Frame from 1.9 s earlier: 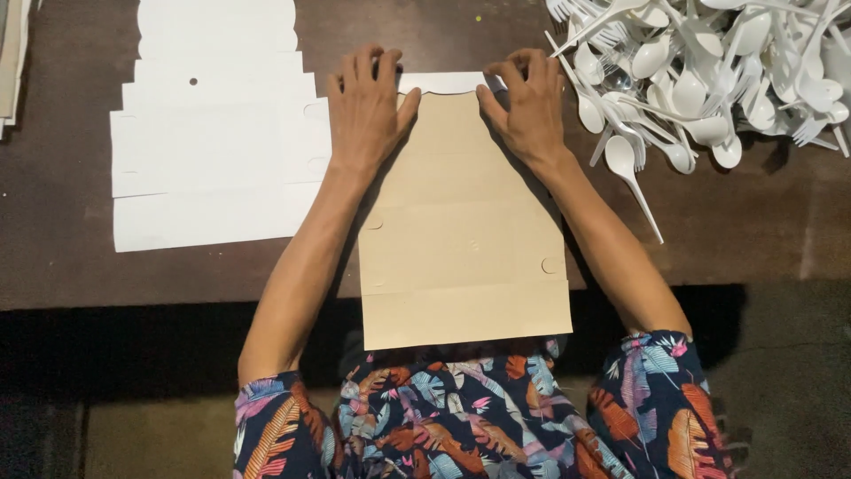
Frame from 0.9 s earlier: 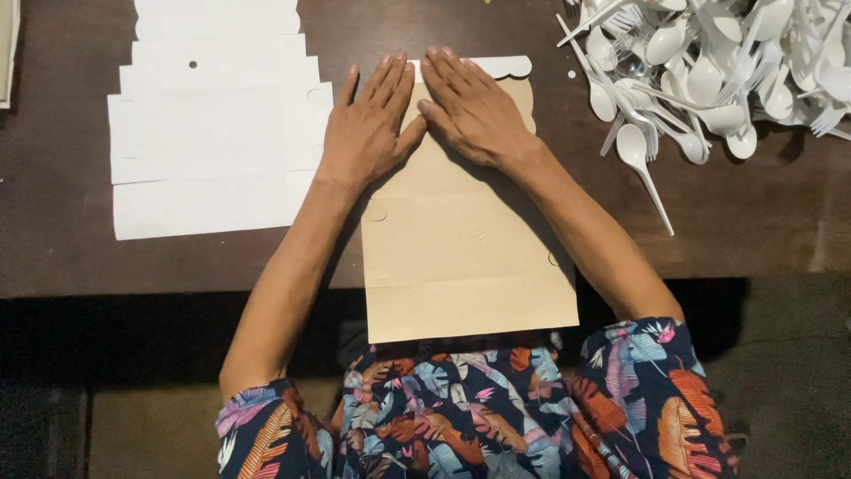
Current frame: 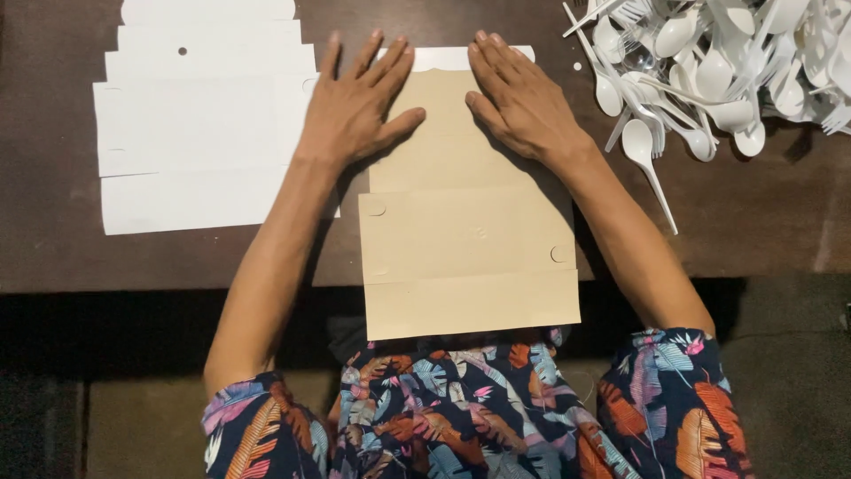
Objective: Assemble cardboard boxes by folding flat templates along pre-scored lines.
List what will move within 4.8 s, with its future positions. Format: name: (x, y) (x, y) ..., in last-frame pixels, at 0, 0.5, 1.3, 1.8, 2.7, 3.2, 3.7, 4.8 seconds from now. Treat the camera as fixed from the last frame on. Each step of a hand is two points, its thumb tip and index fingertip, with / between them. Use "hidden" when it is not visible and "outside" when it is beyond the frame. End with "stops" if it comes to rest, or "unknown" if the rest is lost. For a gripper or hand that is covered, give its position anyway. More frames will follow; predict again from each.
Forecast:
tan cardboard box template: (465, 192) (460, 190) (460, 210) (471, 215) (476, 210) (475, 206) (474, 206) (486, 203)
left hand: (425, 113)/(413, 47) (403, 113)/(367, 43) (429, 145)/(375, 53) (459, 148)/(407, 59) (408, 89)/(414, 44) (415, 90)/(421, 48) (419, 88)/(418, 46) (439, 105)/(437, 50)
right hand: (470, 97)/(470, 47) (513, 19)/(523, 26) (423, 113)/(445, 57) (422, 120)/(448, 67) (436, 100)/(452, 56) (443, 95)/(439, 67) (430, 75)/(439, 69) (448, 74)/(442, 53)

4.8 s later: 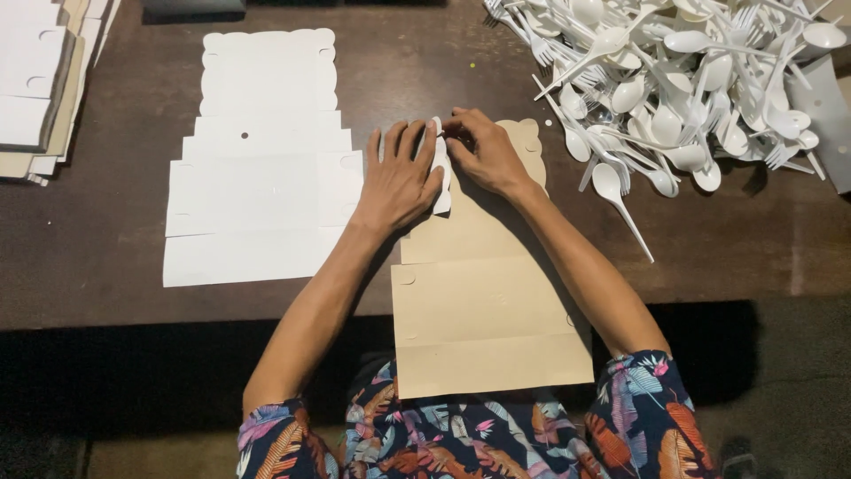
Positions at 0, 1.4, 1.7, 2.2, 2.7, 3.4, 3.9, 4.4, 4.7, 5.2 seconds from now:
tan cardboard box template: (484, 250) (478, 245) (476, 244) (475, 242) (467, 245) (468, 237) (471, 236) (474, 232) (474, 233) (473, 209)
left hand: (439, 168)/(436, 125) (438, 189)/(423, 126) (429, 111)/(413, 77) (437, 186)/(406, 124) (422, 269)/(394, 203) (423, 233)/(422, 193) (415, 189)/(407, 168) (433, 248)/(418, 178) (423, 192)/(410, 168) (419, 231)/(396, 196)
right hand: (445, 143)/(440, 128) (440, 159)/(439, 117) (440, 158)/(439, 116) (437, 155)/(434, 113) (435, 185)/(419, 158) (428, 223)/(417, 192) (437, 220)/(424, 205) (440, 223)/(426, 201) (440, 222)/(426, 200) (434, 192)/(426, 172)

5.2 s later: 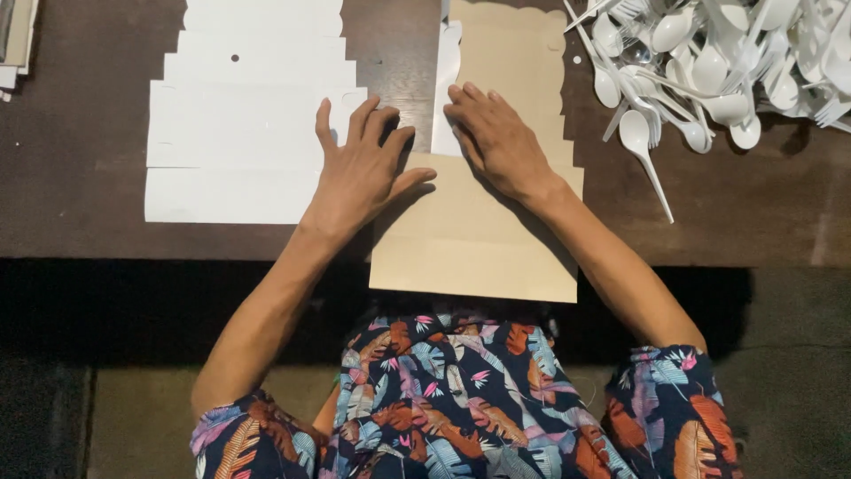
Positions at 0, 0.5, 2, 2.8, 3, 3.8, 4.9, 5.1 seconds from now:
left hand: (432, 173)/(408, 134) (424, 236)/(400, 141) (454, 210)/(441, 136) (419, 300)/(408, 204) (389, 294)/(395, 225) (447, 231)/(440, 169) (437, 240)/(431, 197) (442, 228)/(438, 192)
right hand: (450, 131)/(443, 108) (450, 172)/(427, 149) (461, 170)/(448, 131) (458, 168)/(448, 133) (468, 172)/(443, 146) (459, 187)/(462, 131) (441, 221)/(447, 140) (438, 233)/(446, 144)

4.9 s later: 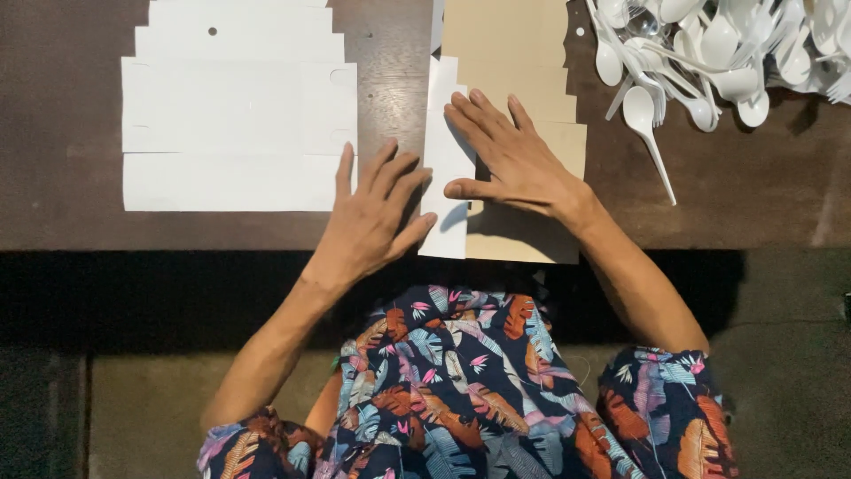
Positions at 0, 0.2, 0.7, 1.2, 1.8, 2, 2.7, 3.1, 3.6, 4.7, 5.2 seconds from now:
tan cardboard box template: (503, 114) (503, 112) (505, 107) (506, 109) (504, 109) (497, 107) (482, 110) (482, 114) (485, 113) (491, 99) (477, 97)
left hand: (434, 216)/(427, 171) (438, 204)/(434, 166) (445, 165)/(438, 114) (439, 271)/(436, 146) (445, 242)/(435, 137) (431, 294)/(424, 146) (550, 26)/outside (529, 5)/outside (503, 8)/outside outside outside
right hand: (438, 197)/(443, 109) (435, 209)/(441, 114) (441, 208)/(445, 112) (440, 209)/(445, 111) (443, 218)/(443, 113) (435, 221)/(434, 117) outside outside outside outside (498, 44)/(512, 3)

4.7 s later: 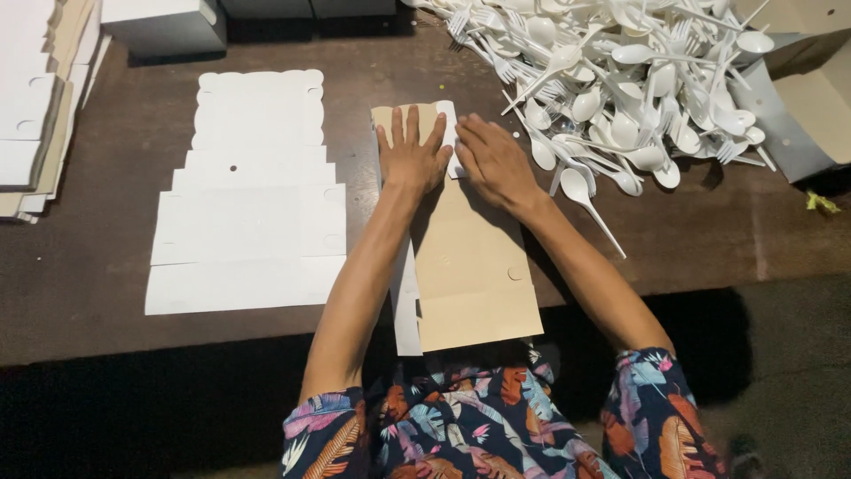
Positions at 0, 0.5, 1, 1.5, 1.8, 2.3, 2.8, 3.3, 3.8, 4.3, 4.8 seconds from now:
tan cardboard box template: (449, 220) (437, 220) (436, 224) (433, 232) (431, 231) (430, 226) (429, 222) (432, 221) (430, 222) (427, 226) (418, 218)
left hand: (450, 143)/(442, 119) (444, 145)/(436, 119) (463, 163)/(447, 126) (452, 252)/(427, 189) (469, 255)/(455, 181) (447, 229)/(446, 203) (449, 225)/(445, 198) (448, 224)/(445, 197) (458, 204)/(449, 186) (457, 286)/(406, 215) (481, 265)/(438, 205)
right hand: (454, 147)/(455, 128) (445, 183)/(453, 152) (462, 216)/(471, 178) (455, 201)/(466, 176) (457, 182)/(460, 170) (470, 214)/(464, 188) (455, 268)/(461, 230) (445, 233)/(462, 191) (474, 262)/(479, 206) (463, 267)/(487, 226) (465, 205)/(474, 194)

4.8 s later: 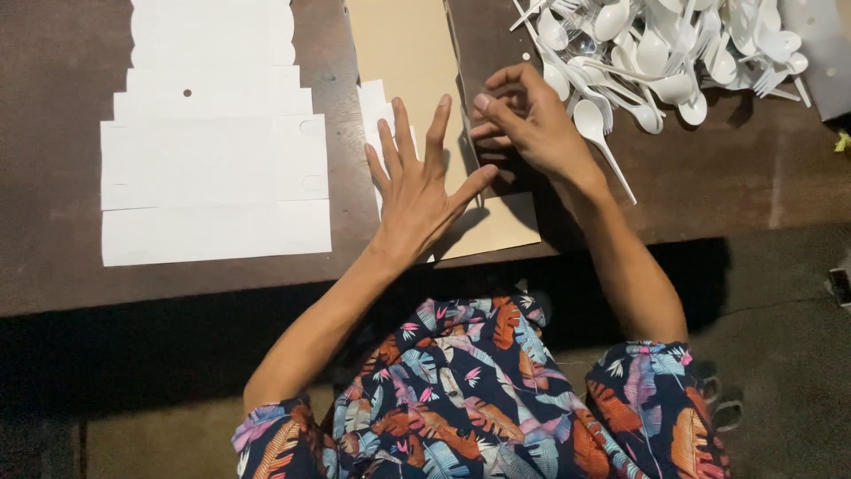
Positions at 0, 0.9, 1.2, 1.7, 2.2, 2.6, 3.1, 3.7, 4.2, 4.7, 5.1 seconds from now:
left hand: (492, 173)/(447, 101) (449, 179)/(443, 136) (464, 173)/(444, 137) (465, 219)/(456, 146) (453, 222)/(452, 147) (453, 221)/(451, 145) (457, 212)/(450, 134) (454, 208)/(449, 132) (456, 211)/(451, 133) (459, 206)/(449, 124) (448, 157)/(429, 98)
right hand: (479, 100)/(488, 90) (490, 197)/(511, 195) (481, 184)/(491, 207) (470, 219)/(469, 198) (453, 166)/(469, 116) (468, 268)/(477, 202) (450, 160)/(463, 112) (462, 288)/(473, 222) (450, 182)/(460, 130) (473, 299)/(479, 234) (444, 168)/(473, 147)

